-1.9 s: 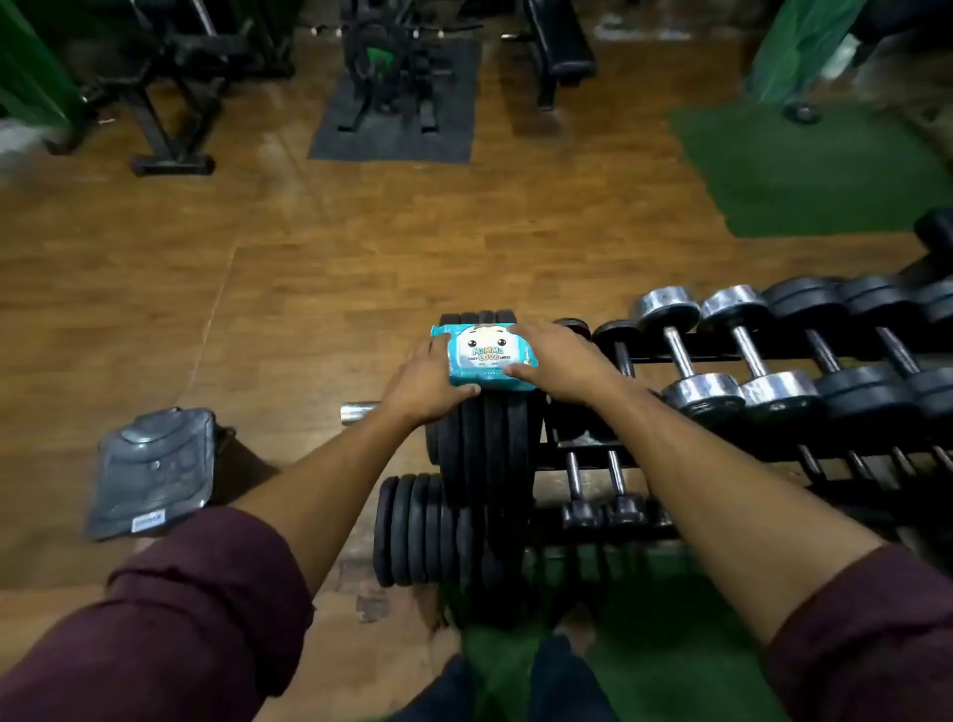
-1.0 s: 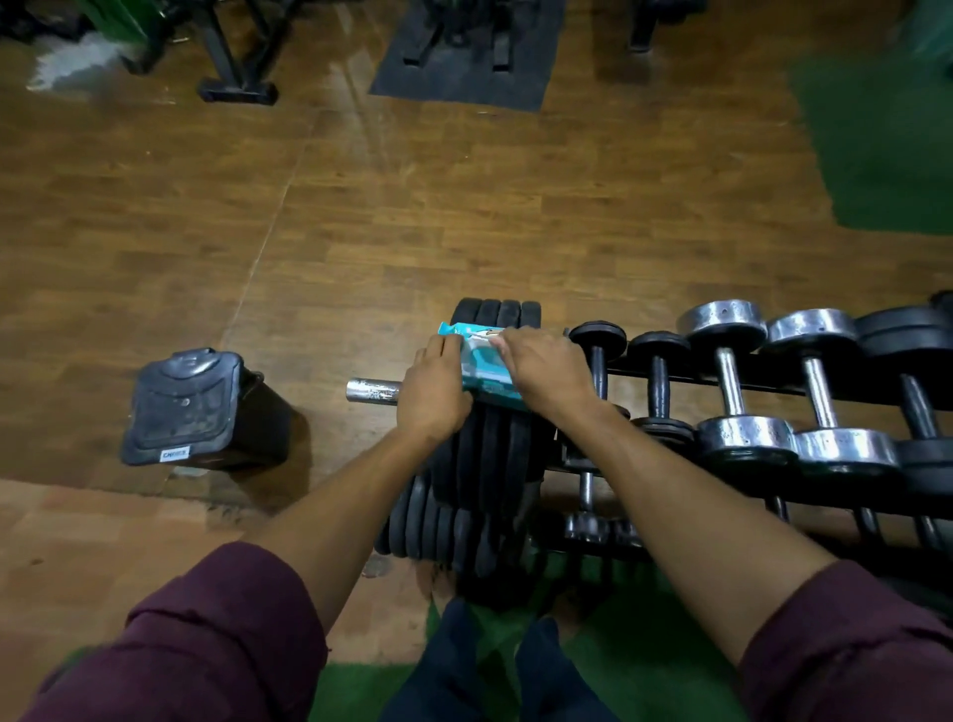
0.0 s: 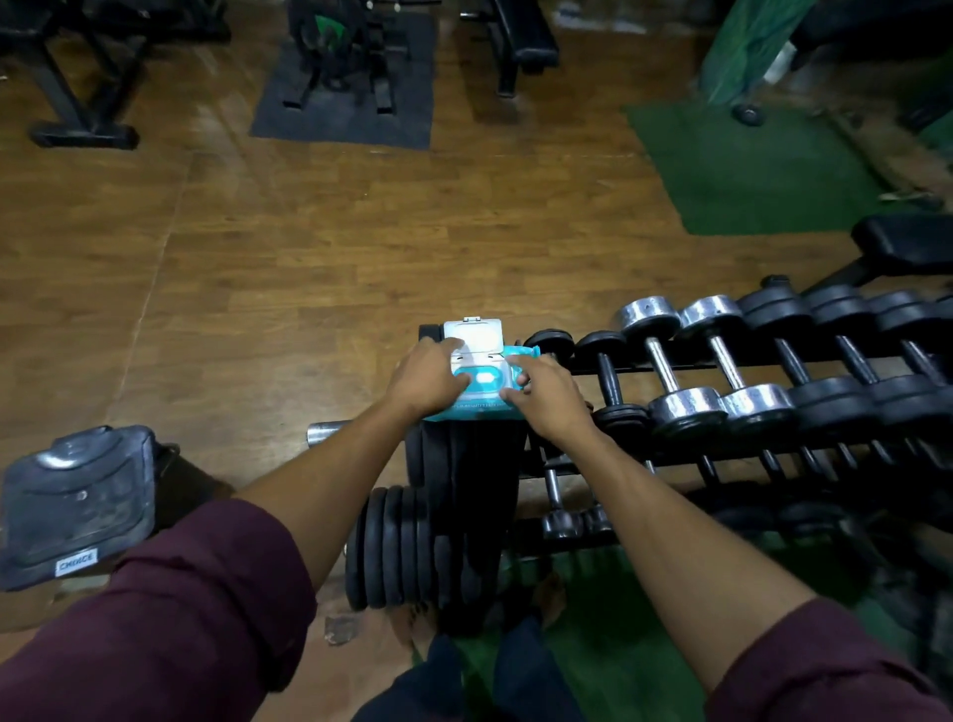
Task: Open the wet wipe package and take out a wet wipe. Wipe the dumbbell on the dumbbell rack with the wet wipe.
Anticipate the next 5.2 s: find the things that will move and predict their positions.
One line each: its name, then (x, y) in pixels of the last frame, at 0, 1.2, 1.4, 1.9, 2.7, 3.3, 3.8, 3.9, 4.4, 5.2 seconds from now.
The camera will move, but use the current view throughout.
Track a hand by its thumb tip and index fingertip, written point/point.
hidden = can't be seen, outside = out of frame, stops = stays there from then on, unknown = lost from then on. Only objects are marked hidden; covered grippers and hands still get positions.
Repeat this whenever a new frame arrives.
white wet wipe: hidden hidden (483, 363) (491, 335) (496, 315) (544, 331) (592, 382) (597, 384) (657, 387) (634, 359)
left hand: (465, 377)/(458, 343) (487, 366)/(483, 370) (476, 356)/(475, 366) (472, 290)/(478, 297) (472, 290)/(470, 287) (503, 324)/(496, 315) (584, 380)/(579, 375) (591, 371)/(587, 367) (642, 380)/(631, 374) (593, 376)/(587, 373)
right hand: (504, 389)/(509, 355) (505, 387)/(505, 351) (504, 386)/(506, 352) (503, 388)/(504, 351) (512, 331)/(502, 334) (549, 322)/(554, 338) (602, 366)/(599, 359) (604, 365)/(602, 350) (670, 369)/(672, 365) (642, 357)/(636, 347)

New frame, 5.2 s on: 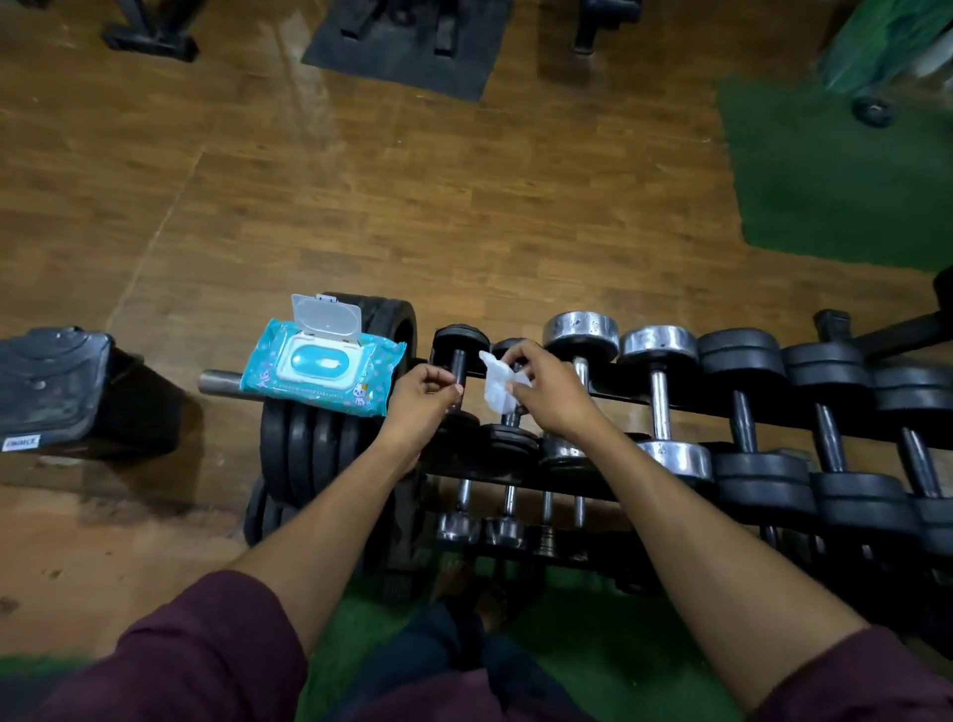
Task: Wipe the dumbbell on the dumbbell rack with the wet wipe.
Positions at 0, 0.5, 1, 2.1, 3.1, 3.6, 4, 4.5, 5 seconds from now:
white wet wipe: (500, 383) (474, 370) (467, 379) (435, 395) (467, 399) (470, 381) (448, 373) (449, 358) hidden
left hand: (460, 391)/(454, 386) (453, 414)/(437, 402) (460, 412)/(422, 409) (457, 411)/(418, 414) (472, 421)/(439, 421) (472, 420)/(437, 427) (470, 420)/(432, 429) (471, 418)/(429, 423) (471, 418)/(424, 420)
right hand: (511, 383)/(505, 370) (485, 375)/(476, 364) (475, 373)/(470, 364) (459, 407)/(445, 408) (470, 397)/(473, 404) (478, 381)/(471, 378) (471, 382)/(455, 376) (479, 365)/(451, 356) (456, 363)/(453, 371)

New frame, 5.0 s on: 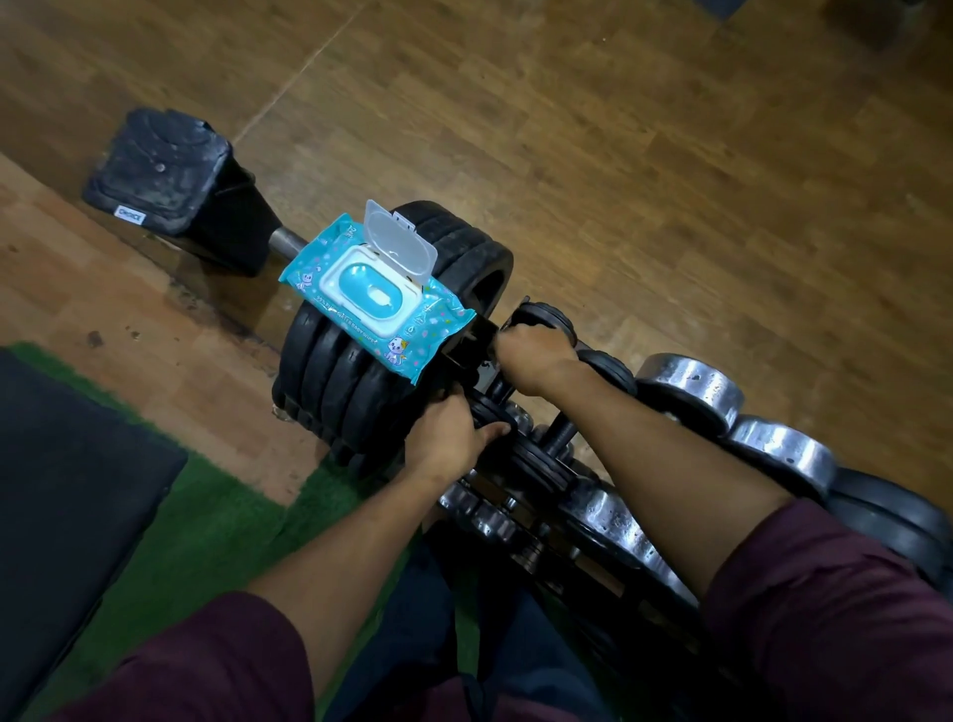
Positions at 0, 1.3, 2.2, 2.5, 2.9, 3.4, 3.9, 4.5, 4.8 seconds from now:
white wet wipe: hidden (509, 403) (515, 398) (542, 361) (531, 353) (530, 349) (503, 395) (584, 390) (563, 432)
left hand: (509, 424)/(459, 396) (507, 424)/(461, 396) (510, 424)/(467, 402) (509, 423)/(462, 397) (509, 424)/(463, 401) (509, 424)/(460, 401) (507, 426)/(459, 400) (535, 448)/(514, 393) (549, 465)/(527, 423)
right hand: (525, 354)/(516, 361) (530, 410)/(503, 406) (517, 407)/(512, 401) (548, 376)/(545, 356) (547, 364)/(535, 360) (541, 369)/(525, 356) (527, 404)/(505, 402) (592, 397)/(579, 388) (572, 440)/(563, 436)

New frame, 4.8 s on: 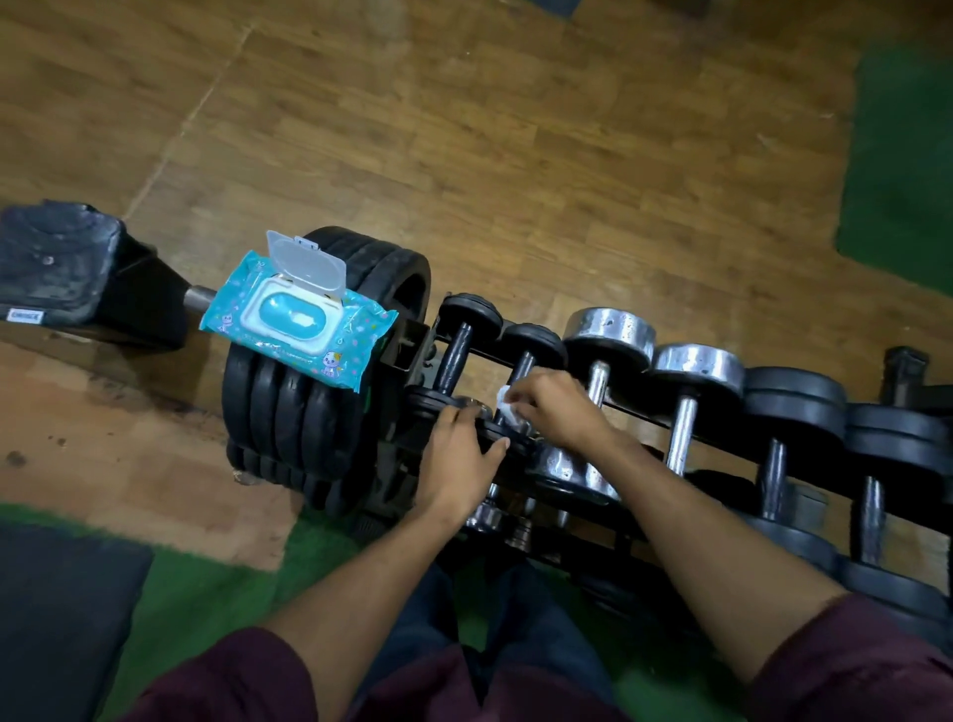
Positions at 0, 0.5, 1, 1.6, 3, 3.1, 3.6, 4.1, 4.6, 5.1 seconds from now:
white wet wipe: (509, 402) (486, 420) (509, 387) (503, 387) (531, 390) (533, 386) (520, 416) (519, 428) (495, 407) (498, 385)
left hand: (503, 433)/(475, 403) (503, 446)/(461, 432) (513, 434)/(466, 424) (511, 440)/(472, 420) (510, 437)/(478, 413) stops
right hand: (519, 406)/(511, 406) (514, 432)/(497, 433) (536, 394)/(528, 400) (516, 401)/(515, 400) (539, 395)/(522, 388) (540, 392)/(522, 387) (535, 428)/(534, 425) (536, 421)/(519, 427) (511, 404)/(488, 391) (518, 386)/(515, 384)

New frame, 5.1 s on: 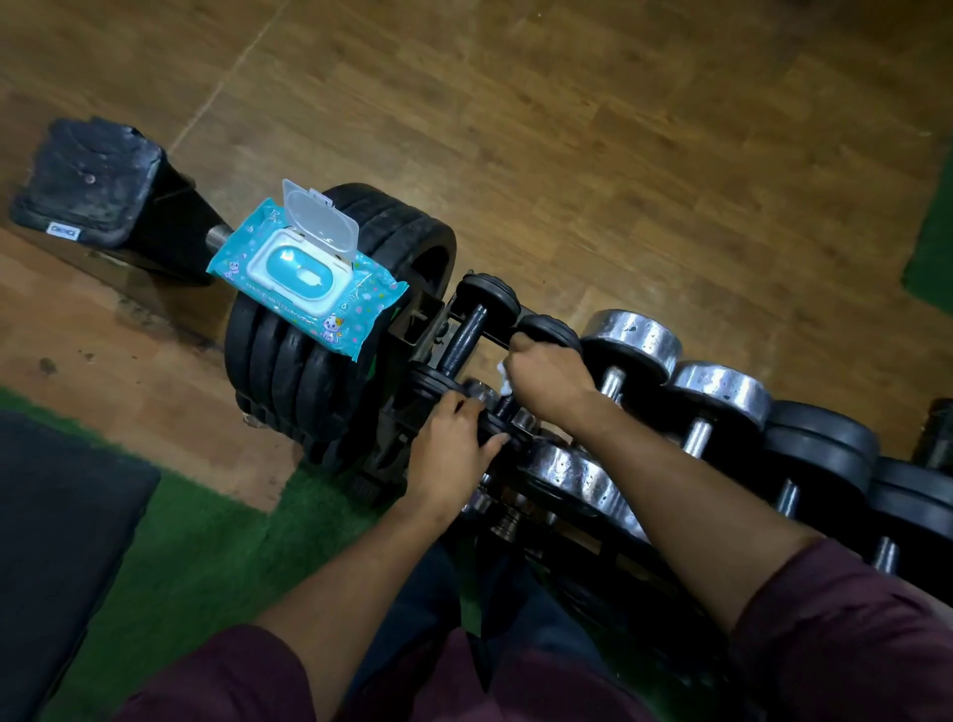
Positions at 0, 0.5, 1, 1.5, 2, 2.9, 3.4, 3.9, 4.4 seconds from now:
white wet wipe: (505, 375) (518, 363) (531, 351) (538, 387) (538, 400) (528, 411) (524, 412) (563, 391) (582, 438)
left hand: (506, 430)/(477, 400) (506, 432)/(480, 403) (505, 429)/(477, 400) (506, 430)/(477, 400) (506, 430)/(477, 400) (507, 431)/(478, 399) (507, 433)/(480, 402) (523, 444)/(498, 411) (588, 472)/(541, 433)
right hand: (525, 380)/(522, 377) (494, 393)/(505, 396) (549, 380)/(539, 358) (547, 395)/(540, 383) (548, 394)/(532, 402) (530, 407)/(526, 415) (528, 413)/(537, 411) (565, 392)/(572, 392) (588, 443)/(579, 430)

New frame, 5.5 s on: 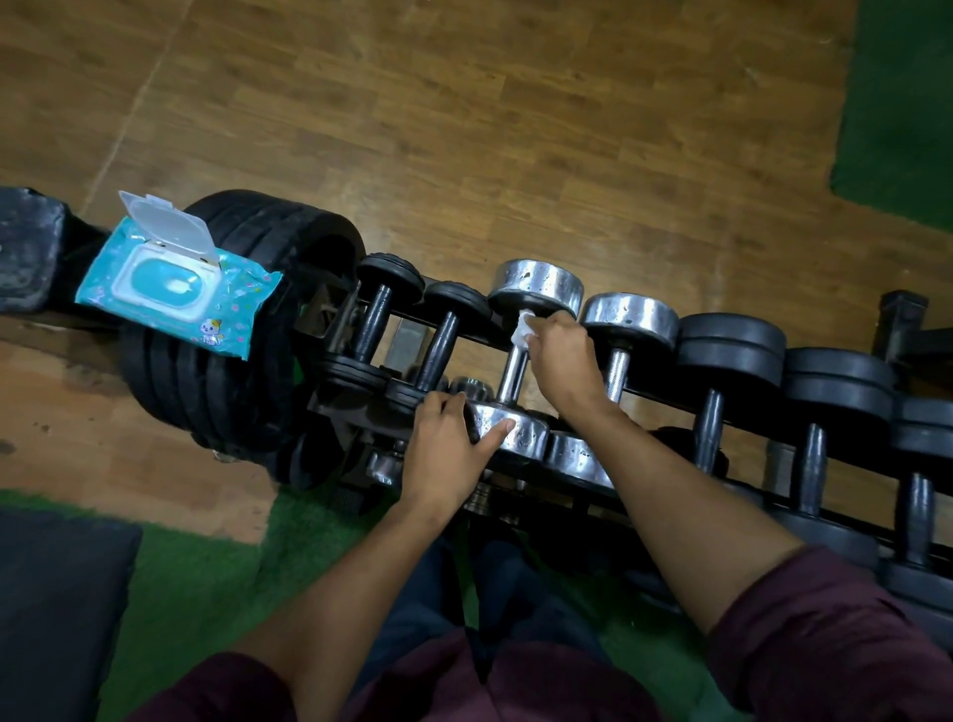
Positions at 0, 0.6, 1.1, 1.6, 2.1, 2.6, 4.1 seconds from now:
white wet wipe: (523, 329) (533, 347) (523, 396) (524, 397) (520, 323) (496, 318) (525, 393)
right hand: (539, 339)/(530, 316) (545, 356)/(538, 352) (531, 394)/(524, 407) (532, 410)/(530, 412) (540, 333)/(534, 318) (510, 330)/(509, 332) (530, 410)/(521, 402)

